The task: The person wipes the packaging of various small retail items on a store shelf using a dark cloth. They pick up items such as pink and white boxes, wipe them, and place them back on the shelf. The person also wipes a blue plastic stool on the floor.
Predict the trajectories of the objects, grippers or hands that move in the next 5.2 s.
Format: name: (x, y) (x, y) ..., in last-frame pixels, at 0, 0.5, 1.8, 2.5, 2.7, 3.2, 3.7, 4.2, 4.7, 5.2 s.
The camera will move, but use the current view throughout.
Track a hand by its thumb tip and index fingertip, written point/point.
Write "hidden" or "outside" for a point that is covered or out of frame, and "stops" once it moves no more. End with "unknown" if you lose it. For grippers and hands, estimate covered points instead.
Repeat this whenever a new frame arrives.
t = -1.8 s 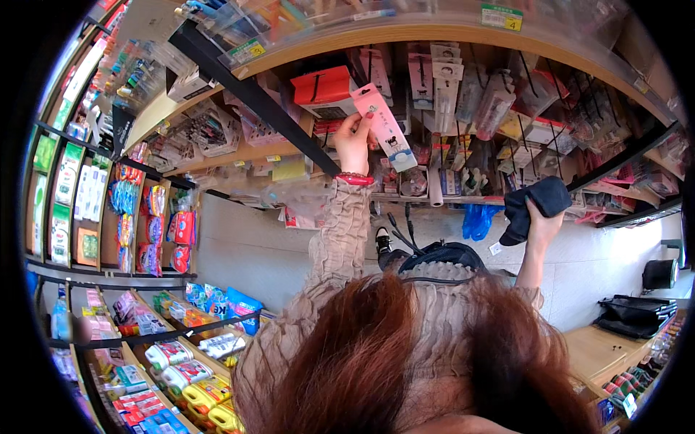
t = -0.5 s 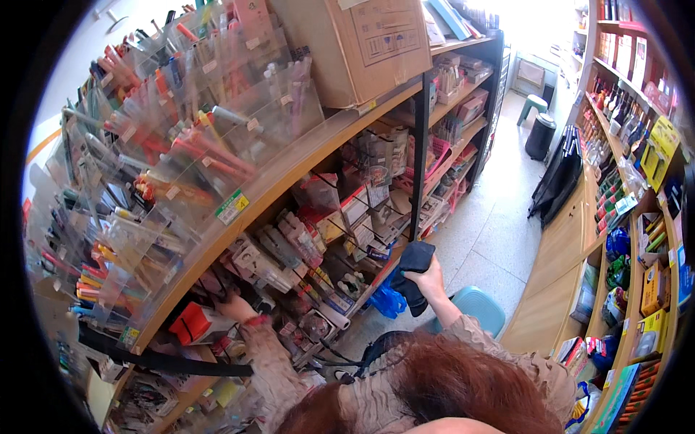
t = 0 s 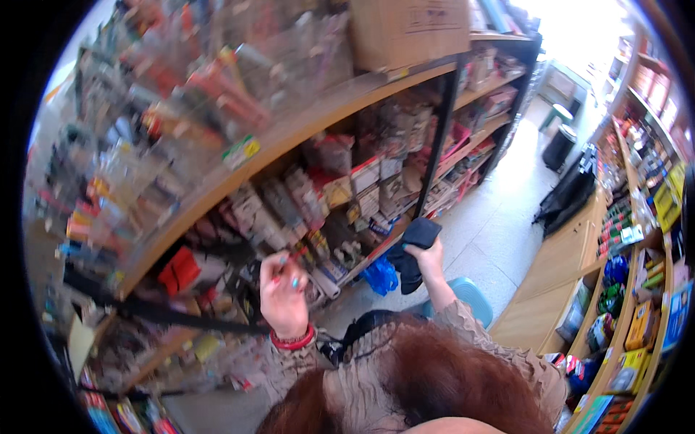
dark cloth: (414, 247) (420, 237) hidden hidden hidden hidden (420, 241) (418, 250) (417, 259) (428, 261)
left hand: (272, 281)/(280, 261) outside/(336, 433) outside/(353, 393) (378, 373)/(374, 326) (396, 300)/(377, 269) (301, 334)/(317, 307) (235, 399)/(247, 387) (194, 401)/(214, 400) (253, 239)/(239, 233) (260, 232)/(255, 228)
right hand: (407, 247)/(422, 226) (411, 246)/(424, 230) (402, 245)/(411, 229) (405, 246)/(416, 230) (406, 249)/(416, 232) (404, 248)/(414, 230) (407, 243)/(418, 227) (410, 243)/(416, 228) (420, 247)/(426, 233) (427, 252)/(434, 239)

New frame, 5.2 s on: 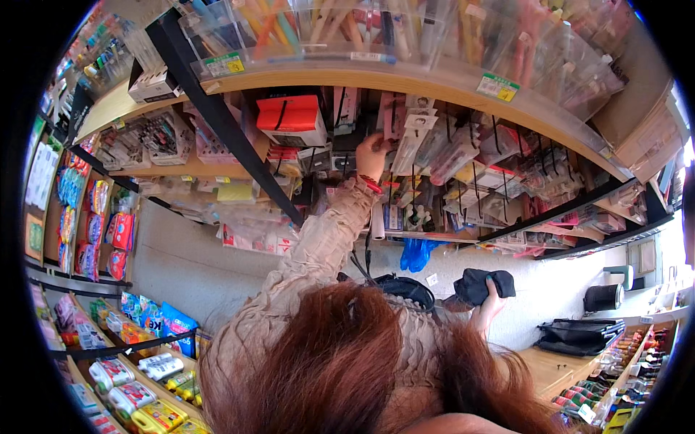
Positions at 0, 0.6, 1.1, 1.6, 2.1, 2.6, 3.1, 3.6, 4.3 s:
dark cloth: (481, 286) (475, 278) (468, 242) (477, 208) (483, 221) (485, 220) (489, 224) (462, 227) (470, 248)
slim pink box: (391, 122) (387, 156) (399, 174) (460, 216) (471, 219) (483, 210) (494, 206) (453, 191) (348, 161)
left hand: (387, 143)/(385, 135) (377, 167)/(378, 159) (380, 190)/(380, 179) (435, 218)/(440, 210) (438, 222)/(441, 213) (454, 223)/(457, 213) (442, 233)/(444, 225) (436, 193)/(439, 190) (340, 149)/(341, 150)
right hand: (488, 280)/(499, 276) (482, 269)/(494, 262) (472, 249)/(484, 234) (475, 199)/(491, 191) (490, 214)/(499, 205) (477, 214)/(491, 207) (479, 214)/(493, 210) (440, 233)/(466, 208) (469, 243)/(489, 230)

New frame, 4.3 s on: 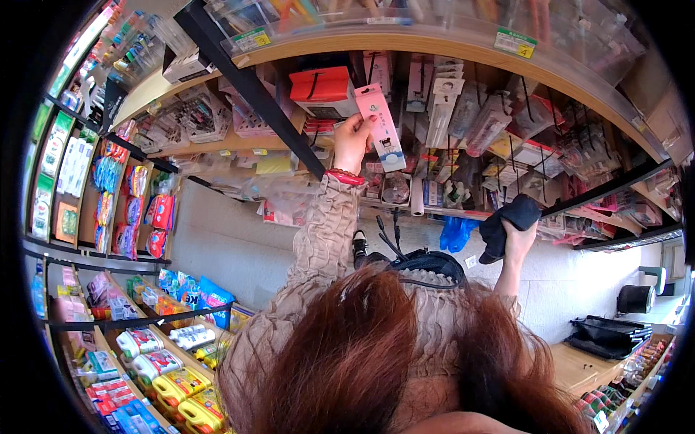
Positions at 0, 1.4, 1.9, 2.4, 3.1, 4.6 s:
dark cloth: (506, 224) (513, 249) (507, 244) (501, 236) (516, 190) (524, 203)
slim pink box: (380, 127) (382, 77) stops
slim pink box: (419, 84) (423, 85) (417, 120) (413, 132) (493, 190) (520, 186)
left hand: (373, 117)/(375, 119) (421, 93)/(420, 86) (412, 125)/(413, 125) (410, 135)/(411, 128) (482, 195)/(487, 187) (473, 214)/(473, 216)
right hand: (505, 218)/(526, 206) (514, 243)/(533, 234) (509, 238)/(527, 228) (501, 234)/(517, 222) (514, 178)/(527, 171) (517, 193)/(536, 192)

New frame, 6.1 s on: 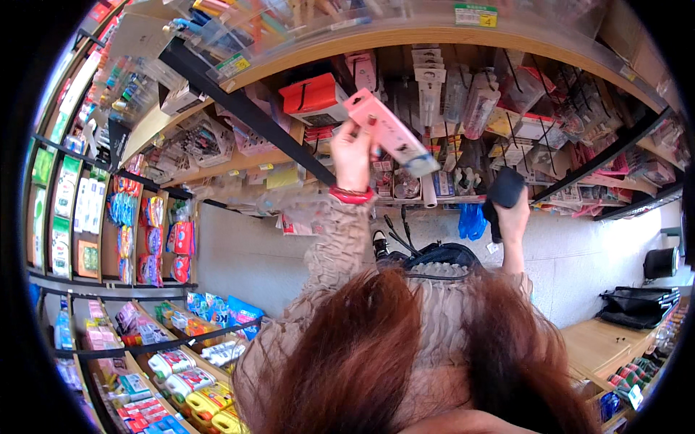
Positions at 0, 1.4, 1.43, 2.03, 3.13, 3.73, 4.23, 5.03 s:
dark cloth: (502, 195) (517, 215) (517, 215) (486, 184) (503, 202) (505, 206) (509, 193) (521, 172)
slim pink box: (391, 132) (363, 81) stops
long white pen package: (430, 95) (430, 95) (430, 95) (429, 97) (433, 108) (435, 107) (466, 134) (500, 177)
left hand: (373, 121)/(376, 117) (377, 102)/(358, 93) (379, 108)/(359, 98) (431, 122)/(416, 104) (434, 122)/(421, 104) (443, 118)/(434, 114) (461, 152)/(457, 143) (474, 198)/(475, 194)
right hand: (496, 196)/(516, 179) (517, 210)/(533, 198) (516, 210)/(532, 197) (489, 186)/(503, 166) (506, 201)/(518, 186) (508, 203)/(520, 190) (515, 194)/(523, 181) (533, 159)/(545, 151)

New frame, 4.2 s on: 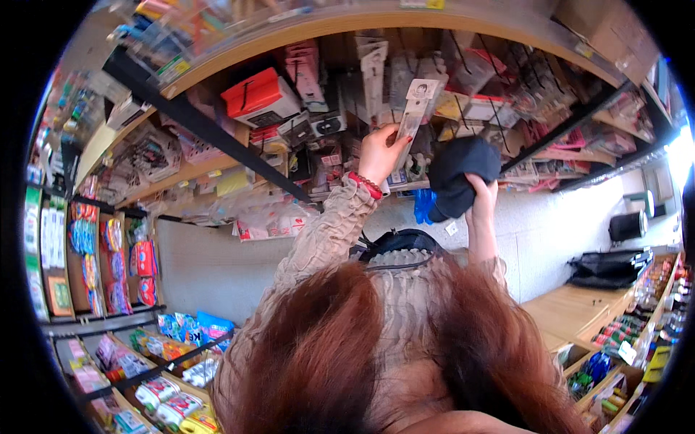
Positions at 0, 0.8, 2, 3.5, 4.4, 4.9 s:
dark cloth: (462, 174) (472, 152) (476, 164) (470, 277) (460, 296) (435, 244)
long white pen package: (413, 119) (449, 157) (455, 140) (432, 189) hidden hidden
left hand: (409, 138)/(404, 129) (427, 183)/(427, 178) (431, 172)/(431, 171) (434, 181)/(439, 178) (427, 213)/(429, 212) (423, 219)/(424, 218)
right hand: (468, 174)/(475, 160) (484, 137)/(496, 129) (497, 147)/(490, 138) (471, 275)/(483, 280) (454, 291)/(467, 297) (430, 247)/(439, 243)

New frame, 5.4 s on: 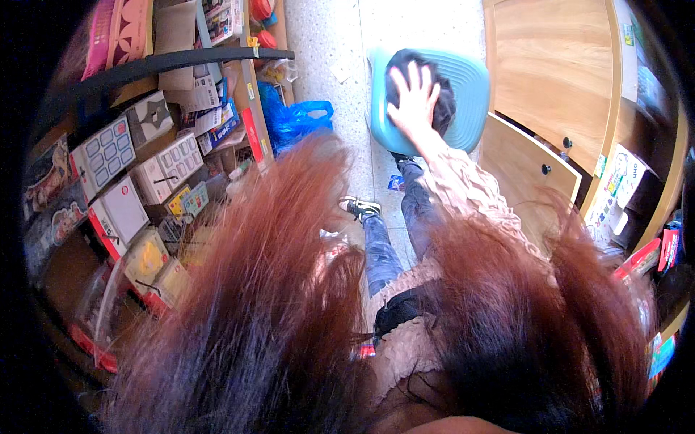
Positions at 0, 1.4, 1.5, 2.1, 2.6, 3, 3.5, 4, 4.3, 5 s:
dark cloth: (419, 90) (469, 129) (467, 104) (456, 76) (351, 162) (419, 124) (451, 174) (441, 216) (452, 192) (405, 84)
long white pen package: hidden hidden hidden hidden hidden hidden hidden (301, 330) (267, 294) (249, 249)
blue plastic stool: (431, 101) (431, 101) (431, 101) (431, 101) (431, 101) (426, 100) (455, 151) (444, 193) (443, 179) hidden
left hand: (309, 267)/(307, 256) (310, 254)/(311, 245) (311, 252)/(311, 243) (311, 255)/(311, 246) (311, 265)/(311, 255) (308, 279)/(307, 271) (324, 326)/(322, 320) (302, 330)/(297, 326) (269, 299)/(263, 292) (244, 255)/(246, 245)
right hand: (392, 106)/(391, 75) (458, 135)/(461, 109) (453, 106)/(466, 80) (456, 66)/(467, 41) (353, 155)/(361, 125) (422, 100)/(416, 99) (453, 159)/(452, 146) (435, 213)/(439, 198) (459, 189)/(466, 168) (412, 80)/(395, 64)

